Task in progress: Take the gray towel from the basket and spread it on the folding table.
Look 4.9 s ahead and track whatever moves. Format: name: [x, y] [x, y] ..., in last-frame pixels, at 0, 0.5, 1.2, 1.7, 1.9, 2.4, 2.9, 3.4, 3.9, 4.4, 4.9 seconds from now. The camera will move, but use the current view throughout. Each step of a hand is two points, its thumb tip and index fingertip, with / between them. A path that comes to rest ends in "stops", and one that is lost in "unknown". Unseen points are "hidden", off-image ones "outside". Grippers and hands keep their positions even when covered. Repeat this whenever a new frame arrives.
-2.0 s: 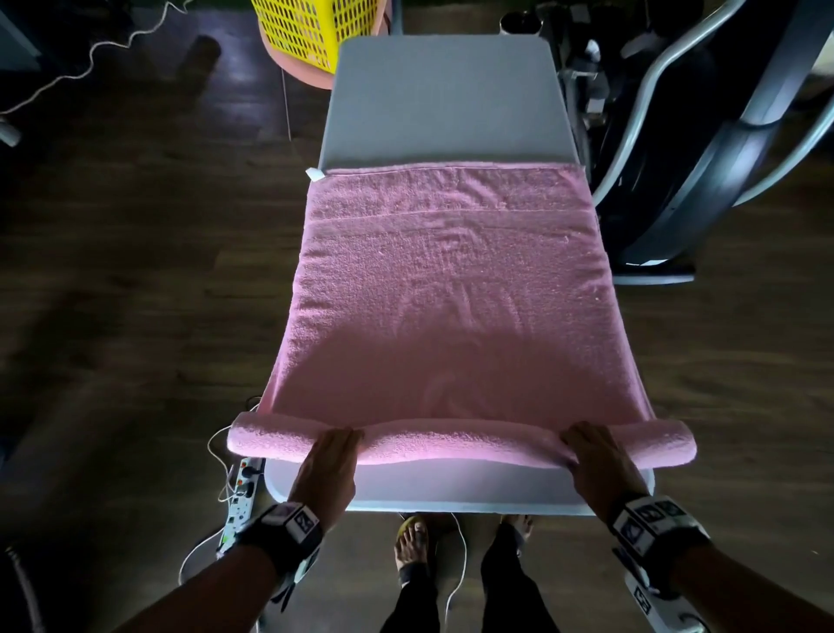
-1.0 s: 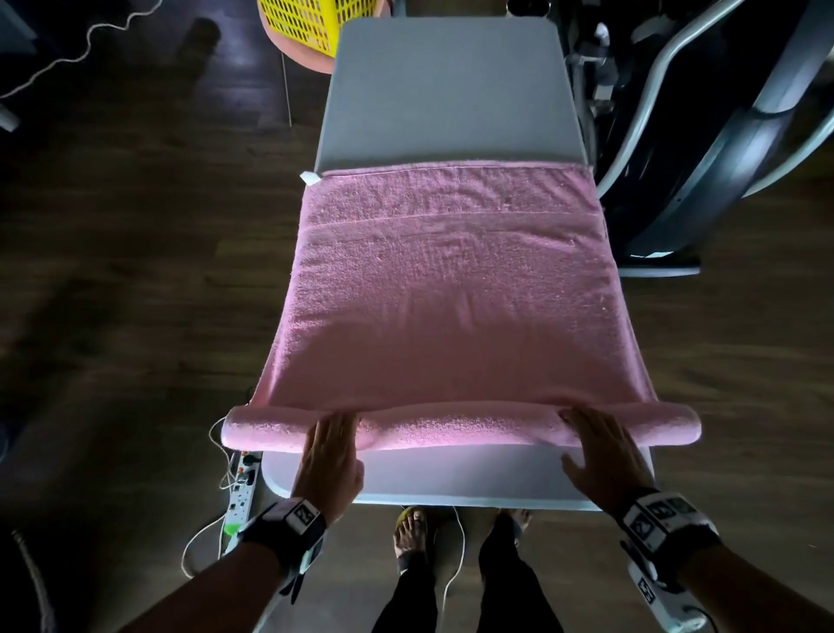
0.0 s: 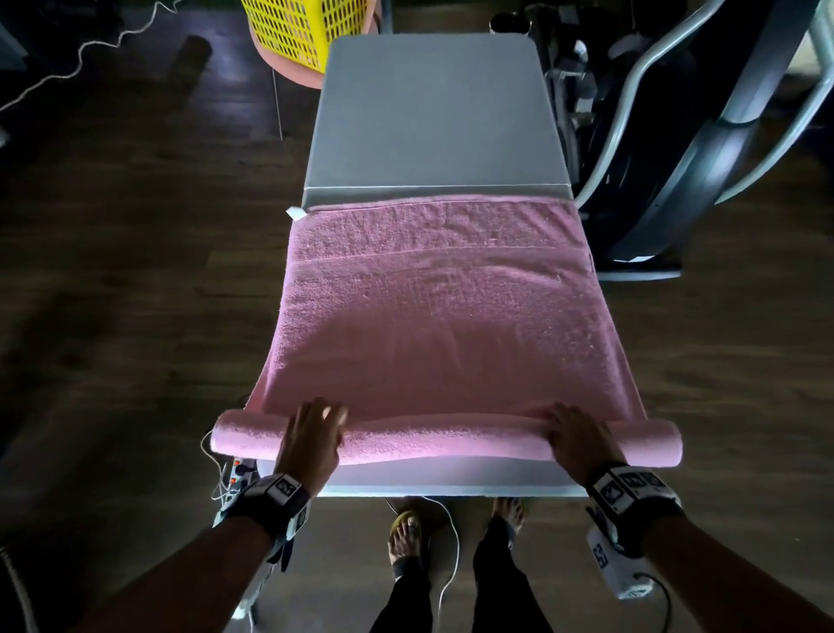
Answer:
pink towel: [443, 337] [444, 339] [444, 346] [441, 342] [444, 339] [441, 351] [441, 366] [445, 383] [445, 377] [440, 343] [438, 337]
left hand: [328, 445]/[340, 428] [329, 481]/[339, 437] [346, 448]/[342, 423] [346, 403]/[340, 390] [344, 435]/[338, 411] [325, 452]/[330, 415] [332, 429]/[329, 401] [344, 408]/[334, 386] [339, 399]/[325, 380] [330, 363]/[315, 329] [377, 400]/[364, 405]
right hand: [551, 433]/[532, 413] [549, 478]/[540, 426] [540, 434]/[541, 406] [552, 404]/[549, 380] [547, 437]/[546, 390] [550, 441]/[546, 396] [543, 418]/[545, 388] [546, 400]/[546, 378] [540, 385]/[541, 354] [539, 346]/[540, 308] [492, 409]/[510, 392]

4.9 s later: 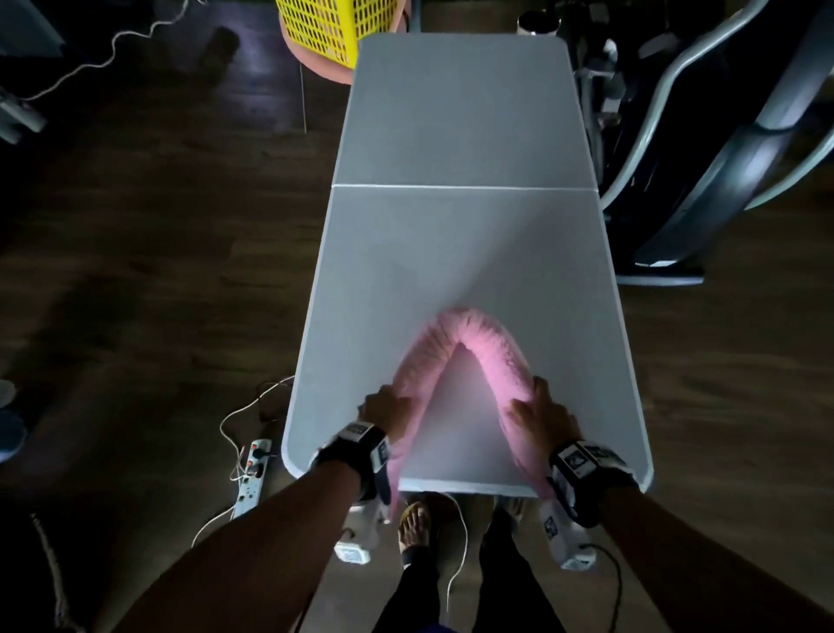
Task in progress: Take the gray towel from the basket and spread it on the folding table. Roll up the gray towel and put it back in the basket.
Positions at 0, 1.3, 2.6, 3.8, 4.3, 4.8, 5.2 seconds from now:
pink towel: [463, 333] hidden hidden hidden hidden outside outside

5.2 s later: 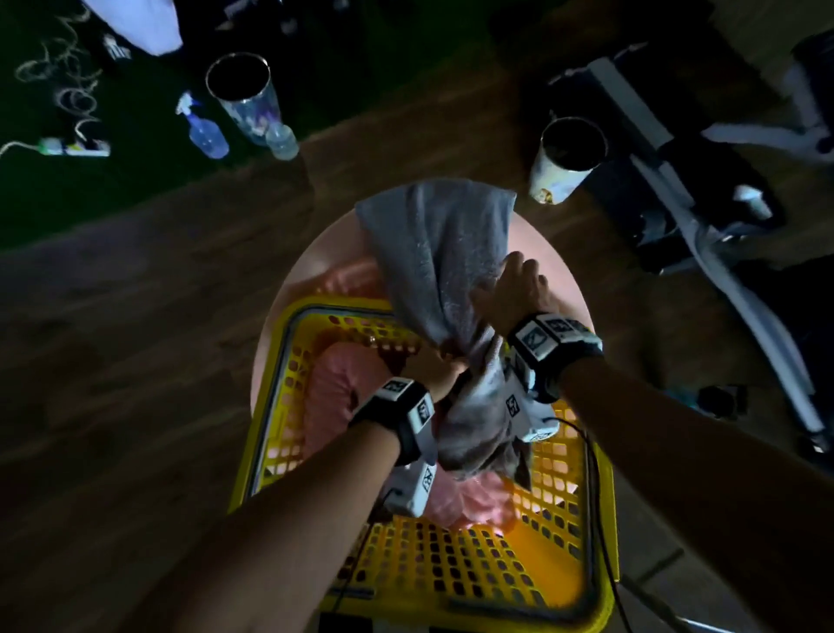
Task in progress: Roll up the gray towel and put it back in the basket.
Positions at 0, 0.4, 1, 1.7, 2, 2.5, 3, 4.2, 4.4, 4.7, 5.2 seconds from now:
gray towel: [456, 307] [460, 311] [640, 283] hidden hidden hidden hidden hidden hidden hidden hidden
left hand: [470, 362]/[452, 370] [433, 374]/[433, 377] [562, 244]/[595, 119] unknown
right hand: [475, 290]/[506, 272] [485, 318]/[494, 297] [807, 170]/[770, 155] unknown

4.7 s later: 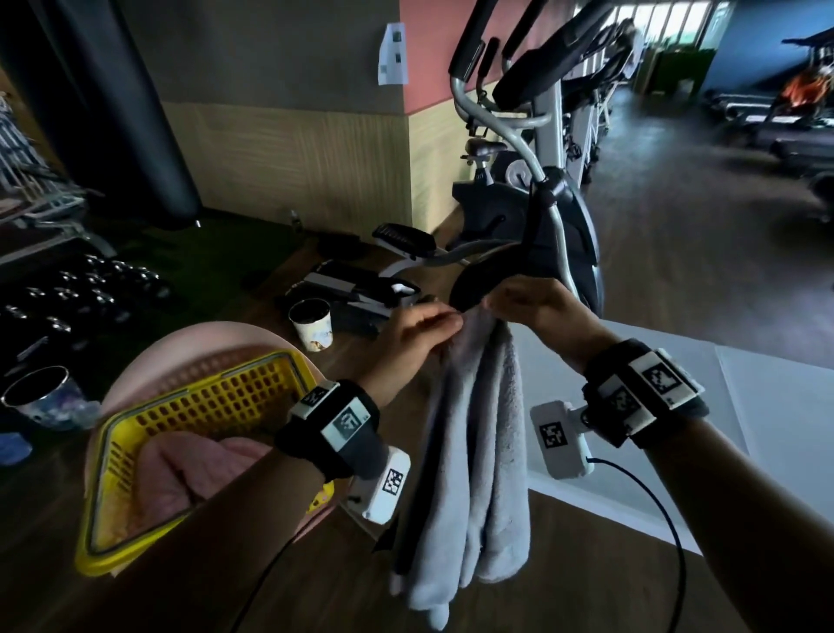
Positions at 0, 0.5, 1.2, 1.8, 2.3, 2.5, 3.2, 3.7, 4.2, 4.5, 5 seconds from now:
gray towel: [469, 457] [472, 462] [468, 462] [460, 457] [454, 417] [456, 432] [469, 407] [479, 406] [470, 404] [474, 393] [464, 389]
left hand: [462, 320]/[470, 321] [464, 313]/[470, 326] [476, 298]/[480, 327] [461, 297]/[474, 310] [465, 256]/[482, 280] [460, 255]/[467, 273] [468, 246]/[475, 258] [463, 290]/[476, 285] [445, 262]/[460, 259] [455, 281]/[463, 275] [450, 239]/[462, 240]
right hand: [486, 305]/[491, 315] [466, 326]/[467, 349] [477, 345]/[462, 345] [473, 301]/[461, 324] [492, 235]/[479, 253] [454, 291]/[437, 298] [471, 282]/[463, 294] [496, 238]/[481, 259] [494, 282]/[487, 287] [496, 268]/[494, 278] [467, 283]/[462, 292]

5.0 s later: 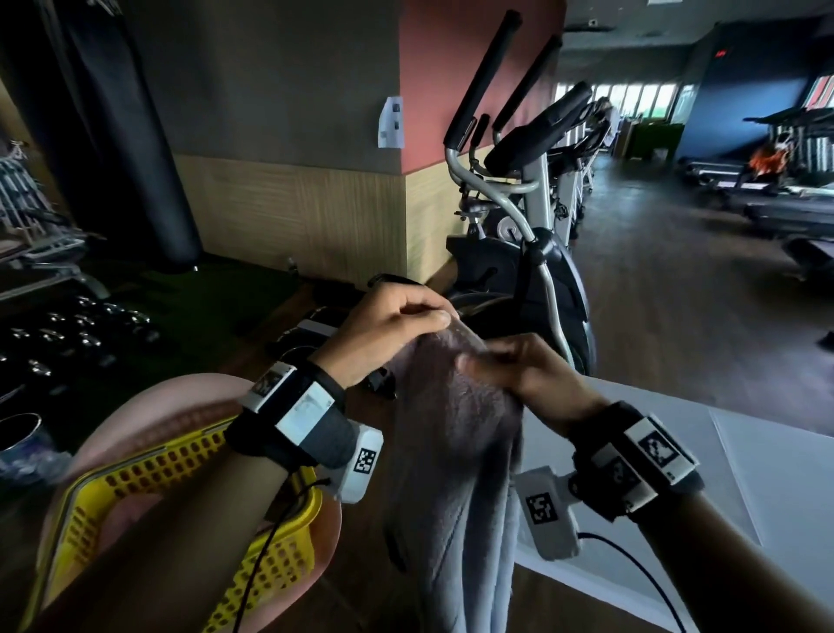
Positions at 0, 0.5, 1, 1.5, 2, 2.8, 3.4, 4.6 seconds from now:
gray towel: [456, 476] [439, 472] [460, 449] [450, 468] [457, 482] [522, 417] [414, 326] [477, 387]
left hand: [443, 317]/[455, 318] [464, 313]/[471, 303] [467, 333]/[474, 328] [461, 317]/[460, 336] [467, 302]/[465, 326] [502, 302]/[489, 331] [374, 229]/[374, 249] [469, 433]/[461, 441]
right hand: [460, 364]/[455, 370] [476, 335]/[467, 322] [509, 264]/[497, 271] [483, 274]/[477, 310] [463, 347]/[471, 360] [531, 297]/[521, 297] [412, 219]/[413, 223] [492, 339]/[502, 346]

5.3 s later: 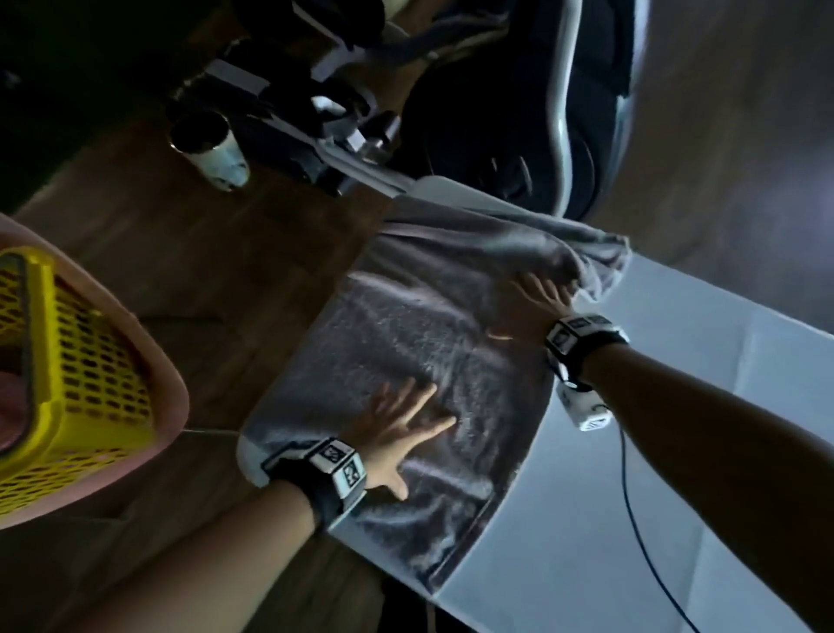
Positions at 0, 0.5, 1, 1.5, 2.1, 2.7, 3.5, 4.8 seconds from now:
gray towel: [430, 372] [438, 361] [437, 360] [507, 379] [784, 512] outside [722, 524] [567, 454]
left hand: [404, 493]/[456, 417] [409, 492]/[476, 404] [422, 499]/[481, 404] [572, 576]/[624, 469] outside outside outside/[580, 632] [273, 431]/[294, 419]
right hand: [486, 336]/[503, 273] [494, 348]/[494, 256] [493, 348]/[497, 260] [621, 417]/[619, 323] outside outside outside [411, 561]/[412, 531]

